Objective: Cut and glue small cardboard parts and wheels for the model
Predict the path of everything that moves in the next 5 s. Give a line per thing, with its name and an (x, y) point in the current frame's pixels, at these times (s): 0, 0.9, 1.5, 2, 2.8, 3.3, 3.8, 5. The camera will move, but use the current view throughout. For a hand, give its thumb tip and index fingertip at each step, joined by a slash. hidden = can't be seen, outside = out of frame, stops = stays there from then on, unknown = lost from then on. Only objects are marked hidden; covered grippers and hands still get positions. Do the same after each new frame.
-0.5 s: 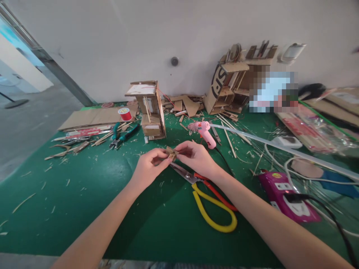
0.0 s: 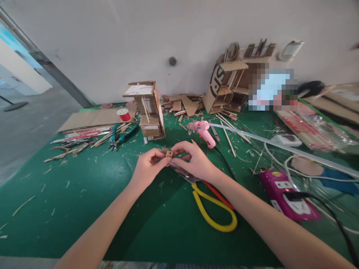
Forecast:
small cardboard square with a hole: (168, 153) (163, 148) (169, 152) (168, 152) (165, 151) hidden hidden hidden
left hand: (171, 159)/(167, 160) (165, 153)/(162, 153) (169, 158)/(171, 153) (169, 155)/(168, 149) (170, 157)/(166, 150) (170, 157)/(167, 146) (170, 158)/(167, 143) (170, 159)/(170, 155)
right hand: (173, 159)/(172, 153) (175, 157)/(174, 159) (175, 158)/(178, 161) (175, 158)/(171, 154) (176, 156)/(174, 153) stops

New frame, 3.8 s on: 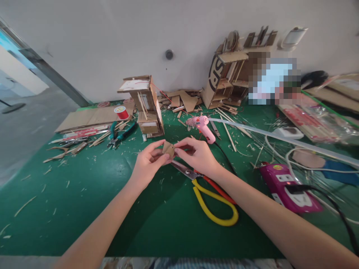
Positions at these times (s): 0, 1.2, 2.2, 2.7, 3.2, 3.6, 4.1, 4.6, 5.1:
scissors with red and yellow handles: (201, 183) (201, 183) (201, 183) (198, 180) (206, 178) (215, 165) (211, 167) stops
small plain cardboard piece: (168, 149) (170, 150) (170, 145) (158, 136) (148, 128) (148, 132) (166, 137) (169, 141) (170, 141)
left hand: (169, 154)/(165, 140) (169, 155)/(169, 152) (172, 150)/(174, 150) (160, 137)/(162, 139) (148, 131)/(146, 125) (150, 133)/(151, 132) (163, 138)/(154, 132) (166, 142)/(156, 136) (167, 141)/(152, 139)
right hand: (177, 150)/(174, 149) (176, 151)/(173, 152) (173, 150)/(171, 148) (211, 190)/(210, 182) (231, 187)/(224, 184) (210, 185)/(227, 189) (206, 183)/(221, 185) (207, 187)/(219, 187) (203, 180)/(217, 183)

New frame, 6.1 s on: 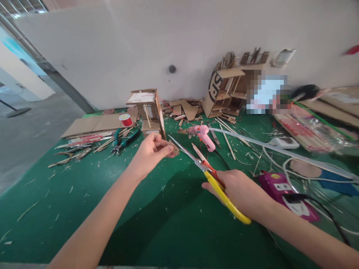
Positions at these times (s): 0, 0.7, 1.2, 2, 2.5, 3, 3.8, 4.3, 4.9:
scissors with red and yellow handles: (211, 173) (210, 171) (206, 166) (203, 164) (203, 164) (203, 164) (204, 166) (209, 173) (214, 178)
small plain cardboard piece: (173, 150) (167, 160) stops
rectangular cardboard strip: hidden hidden hidden hidden hidden hidden (178, 116) (148, 139) (152, 140)
left hand: (176, 146)/(160, 144) (170, 159)/(168, 158) (168, 156)/(169, 160) (174, 147)/(179, 145) (181, 121)/(181, 115) (182, 111)/(178, 109) (179, 126)/(177, 126) (155, 148)/(155, 150) (159, 151)/(159, 154)
right hand: (203, 183)/(221, 192) (209, 179)/(221, 182) (211, 174)/(216, 172) (207, 176)/(207, 168) (206, 178)/(206, 165) (208, 178)/(207, 165) (211, 176)/(210, 166) (208, 185)/(215, 179) (209, 194)/(219, 196)

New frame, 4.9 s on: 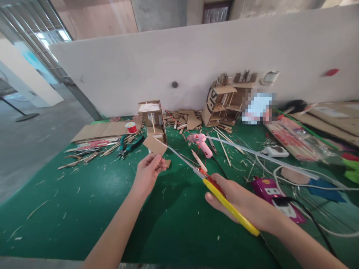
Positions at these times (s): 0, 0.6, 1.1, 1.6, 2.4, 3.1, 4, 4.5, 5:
scissors with red and yellow handles: (209, 181) (203, 178) (203, 180) (206, 181) (204, 181) (205, 183) (207, 189) (210, 184) (211, 182)
rectangular cardboard strip: (155, 146) (164, 152) (164, 154) (163, 152) (164, 155) (166, 157) (134, 147) (162, 149) (173, 147)
left hand: (162, 156)/(161, 159) (172, 162)/(171, 165) (172, 164)/(172, 167) (171, 163)/(171, 168) (172, 165)/(172, 169) (173, 167)/(173, 173) (143, 152)/(145, 154) (156, 154)/(152, 147) (170, 156)/(168, 153)
right hand: (204, 194)/(213, 197) (197, 188)/(207, 190) (195, 191)/(205, 188) (200, 197)/(212, 195) (196, 193)/(206, 190) (198, 195)/(210, 194) (201, 202)/(214, 200) (206, 195)/(214, 199) (207, 192)/(209, 196)

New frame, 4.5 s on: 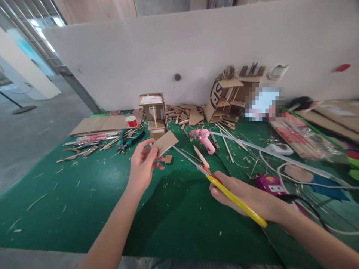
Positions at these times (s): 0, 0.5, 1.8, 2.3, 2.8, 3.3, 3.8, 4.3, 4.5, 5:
rectangular cardboard strip: (165, 143) (177, 142) (179, 143) (179, 144) (148, 131) (191, 157) (190, 160) (187, 162) (186, 160) (184, 162)
left hand: (158, 148)/(154, 141) (174, 150)/(171, 147) (181, 152)/(176, 152) (178, 150)/(176, 152) (154, 136)/(148, 133) (190, 161)/(189, 160) (188, 164)/(188, 165) (188, 166)/(184, 168) (186, 165)/(184, 165) (183, 166)/(180, 168)
right hand: (210, 190)/(217, 194) (211, 188)/(212, 191) (204, 186)/(217, 194) (203, 189)/(217, 196) (213, 185)/(217, 176) (189, 157)/(187, 153) (188, 158)/(189, 161) (187, 159)/(188, 162) (186, 158)/(187, 162) (191, 159)/(190, 164)

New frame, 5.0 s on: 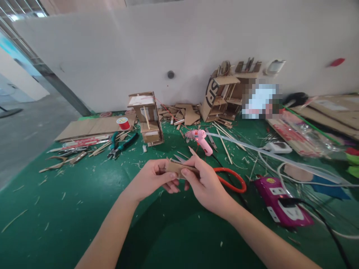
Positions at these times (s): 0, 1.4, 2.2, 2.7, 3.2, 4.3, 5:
rectangular cardboard strip: (179, 169) (181, 138) (179, 135) (172, 138) stops
pink hot glue gun: (200, 138) (200, 138) (200, 138) (200, 138) (200, 138) (206, 129) (202, 130)
left hand: (179, 173)/(176, 175) (168, 151)/(168, 155) (166, 155)/(165, 156) (165, 155)/(165, 157) (166, 154)/(165, 152) (164, 154)/(163, 153) (169, 154)/(168, 158)
right hand: (187, 166)/(186, 171) (195, 206)/(200, 208) (172, 153)/(177, 141) (167, 155)/(165, 147) (204, 149)/(213, 149) (207, 136)/(209, 137) (205, 165)/(210, 163)

